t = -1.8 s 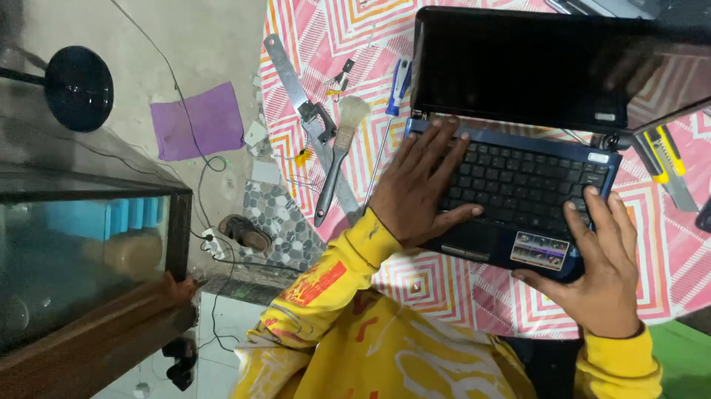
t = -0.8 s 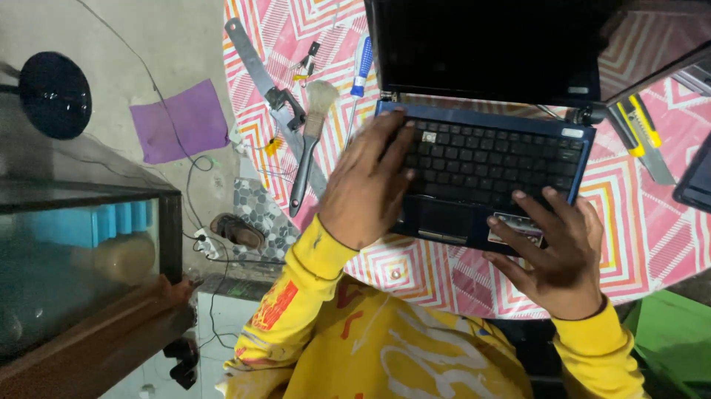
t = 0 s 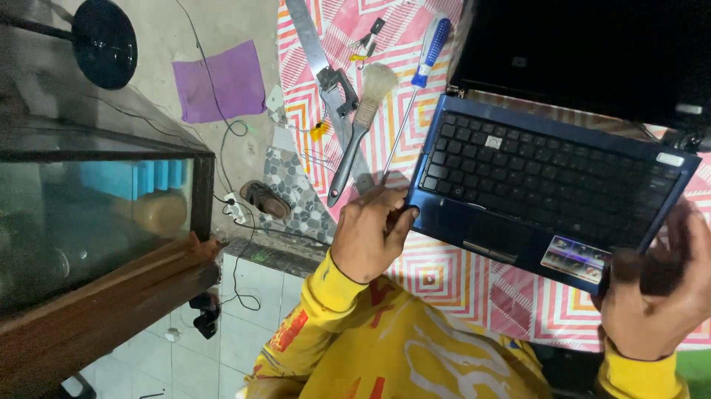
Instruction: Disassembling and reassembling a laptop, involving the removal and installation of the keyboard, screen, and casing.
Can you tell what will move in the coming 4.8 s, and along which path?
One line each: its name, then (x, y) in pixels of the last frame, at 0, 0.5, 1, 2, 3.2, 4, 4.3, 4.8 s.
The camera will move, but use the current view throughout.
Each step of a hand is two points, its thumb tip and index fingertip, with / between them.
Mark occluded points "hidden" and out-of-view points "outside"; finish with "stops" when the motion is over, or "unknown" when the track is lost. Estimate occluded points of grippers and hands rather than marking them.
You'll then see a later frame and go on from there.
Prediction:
left hand: (412, 211)/(401, 209) (411, 206)/(407, 197) (417, 202)/(442, 146) (497, 244)/(546, 164) (553, 272)/(597, 194) (558, 148)/(577, 116) (555, 148)/(578, 122) (565, 153)/(573, 131)
right hand: (626, 249)/(691, 212) (628, 246)/(671, 211) (592, 267)/(688, 205) (591, 264)/(693, 208) (656, 237)/(666, 221) (673, 202)/(699, 176) (681, 193)/(702, 172) (682, 190)/(693, 174)

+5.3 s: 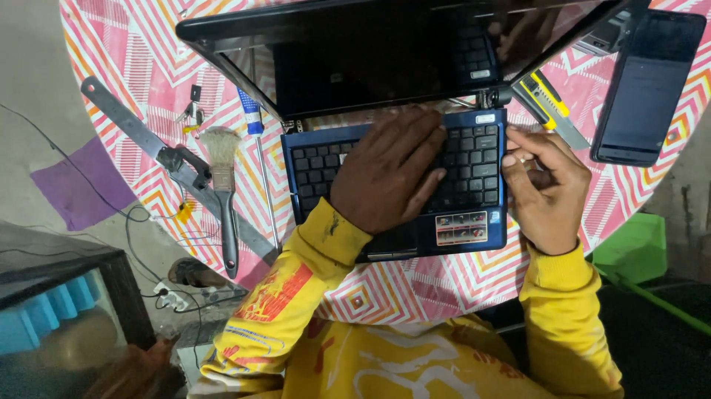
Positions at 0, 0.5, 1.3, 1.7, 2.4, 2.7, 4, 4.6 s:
left hand: (443, 171)/(446, 132) (436, 168)/(448, 137) (343, 268)/(290, 186) (337, 262)/(294, 186) (376, 262)/(380, 184) (373, 247)/(378, 185) (387, 258)/(377, 229) (385, 233)/(382, 227)
right hand: (507, 154)/(508, 128) (505, 153)/(510, 138) (464, 260)/(487, 175) (460, 254)/(483, 179) (430, 258)/(407, 181) (433, 256)/(409, 183) (476, 228)/(489, 202) (492, 196)/(515, 162)

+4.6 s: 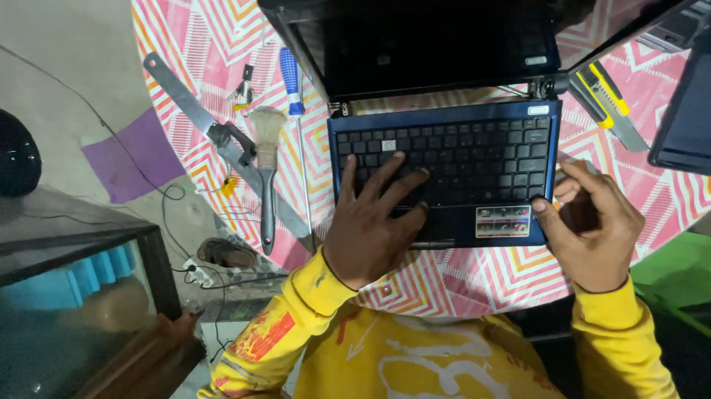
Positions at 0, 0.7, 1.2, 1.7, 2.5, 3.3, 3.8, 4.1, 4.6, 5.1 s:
dark blue BYON netbook: (444, 129) (444, 129) (444, 129) (447, 130) (457, 182) (453, 186) (454, 179) (458, 182) (517, 223) (518, 274)
left hand: (423, 224)/(420, 218) (403, 216)/(371, 145) (429, 223)/(394, 135) (429, 220)/(399, 137) (379, 232)/(365, 179) (365, 221)/(330, 172) (368, 199)/(311, 155) (369, 192)/(352, 191) (392, 265)/(368, 212) (396, 306)/(373, 242)
right hand: (537, 195)/(565, 161) (535, 202)/(562, 159) (517, 217)/(559, 162) (607, 13)/outside (608, 251)/(586, 196) (510, 258)/(522, 224) (537, 196)/(572, 161) (545, 193)/(577, 163) (625, 240)/(624, 181) (615, 321)/(618, 224)

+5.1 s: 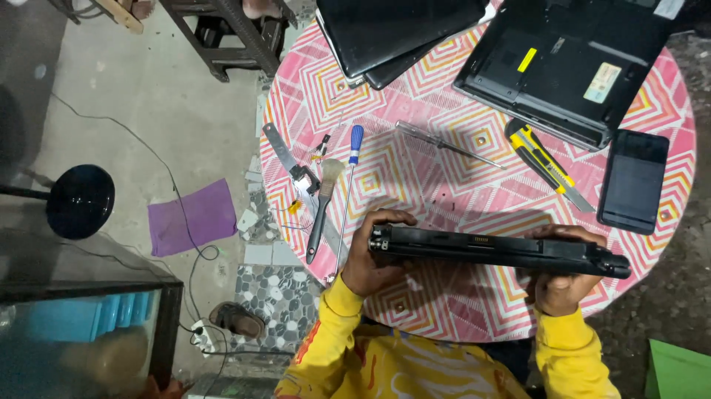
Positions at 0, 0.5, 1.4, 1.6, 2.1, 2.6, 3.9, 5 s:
dark blue BYON netbook: (494, 249) (475, 234) outside (579, 7) (571, 26) stops
black Axioo netbook: (394, 28) (394, 28) (394, 28) (394, 28) (394, 28) (394, 28) (402, 10) (404, 11)
left hand: (411, 263)/(400, 219) (408, 244)/(401, 212) (572, 22)/(527, 21) (567, 36)/(532, 34) (551, 229)/(555, 223) (459, 282)/(453, 236) (354, 66)/(345, 74) (375, 56)/(368, 73)
right hand: (563, 284)/(565, 235) (536, 237)/(539, 233) (518, 275)/(519, 274) (516, 275)/(518, 276) (515, 275)/(519, 271) (477, 260)/(482, 237) (485, 239)/(486, 238) (484, 236)/(484, 234)

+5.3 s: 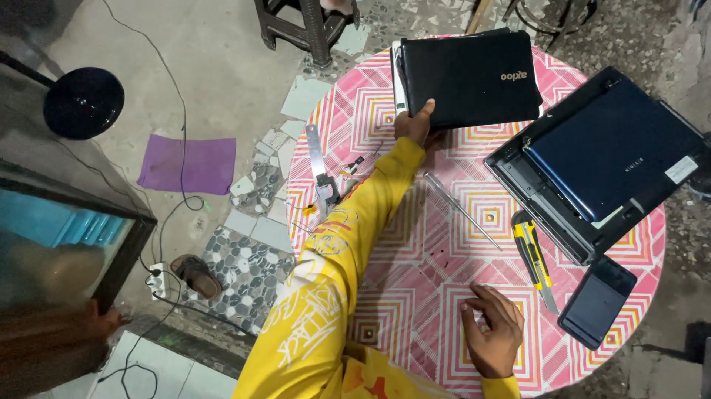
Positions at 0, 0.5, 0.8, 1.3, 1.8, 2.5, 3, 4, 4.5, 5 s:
black Axioo netbook: (469, 80) (475, 78) (471, 77) (466, 172) (488, 290) (441, 276) (442, 279) (443, 271) (428, 268) (423, 259)
left hand: (432, 100)/(418, 113) (446, 97)/(431, 96) (439, 96)/(430, 101) (397, 220)/(393, 199) (383, 287)/(402, 270) (380, 254)/(402, 243) (371, 259)/(392, 242) (363, 282)/(353, 252) (361, 288)/(352, 275) (359, 290)/(358, 264)
right hand: (466, 306)/(465, 303) (466, 306)/(464, 304) (467, 305)/(466, 304) (563, 309)/(544, 285) (594, 304)/(555, 260) (506, 304)/(522, 270) (504, 303)/(522, 267) (507, 279)/(519, 256) (497, 256)/(500, 241) (490, 251)/(493, 235)

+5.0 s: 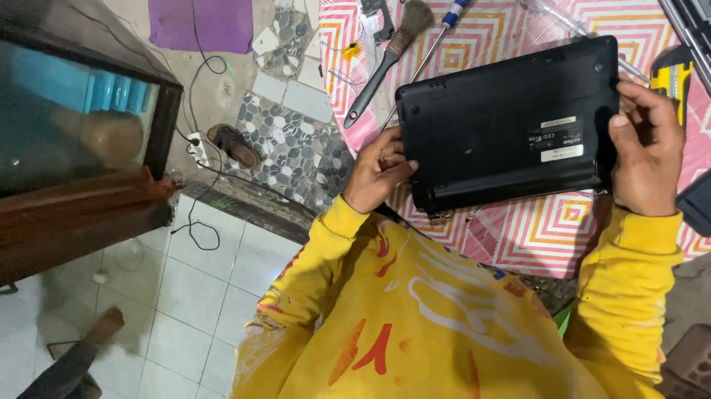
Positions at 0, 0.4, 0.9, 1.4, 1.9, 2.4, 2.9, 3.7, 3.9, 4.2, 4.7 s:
black Axioo netbook: (508, 124) (504, 135) (499, 152) (500, 150) (509, 140) (507, 136) (506, 138) (505, 141) (506, 140) (497, 145) (501, 146)
left hand: (416, 164)/(416, 131) (418, 163)/(415, 132) (414, 163)/(404, 119) (418, 170)/(403, 121) (421, 173)/(413, 128) (409, 178)/(400, 138) stops
right hand: (616, 113)/(627, 87) (655, 152)/(656, 130) (570, 205)/(594, 188) (587, 222)/(618, 197) (609, 220)/(641, 187) (619, 207)/(621, 193) (614, 205)/(613, 200) (618, 210)/(630, 198) (613, 215)/(620, 200) (615, 221)/(619, 220) (617, 222)/(616, 229)

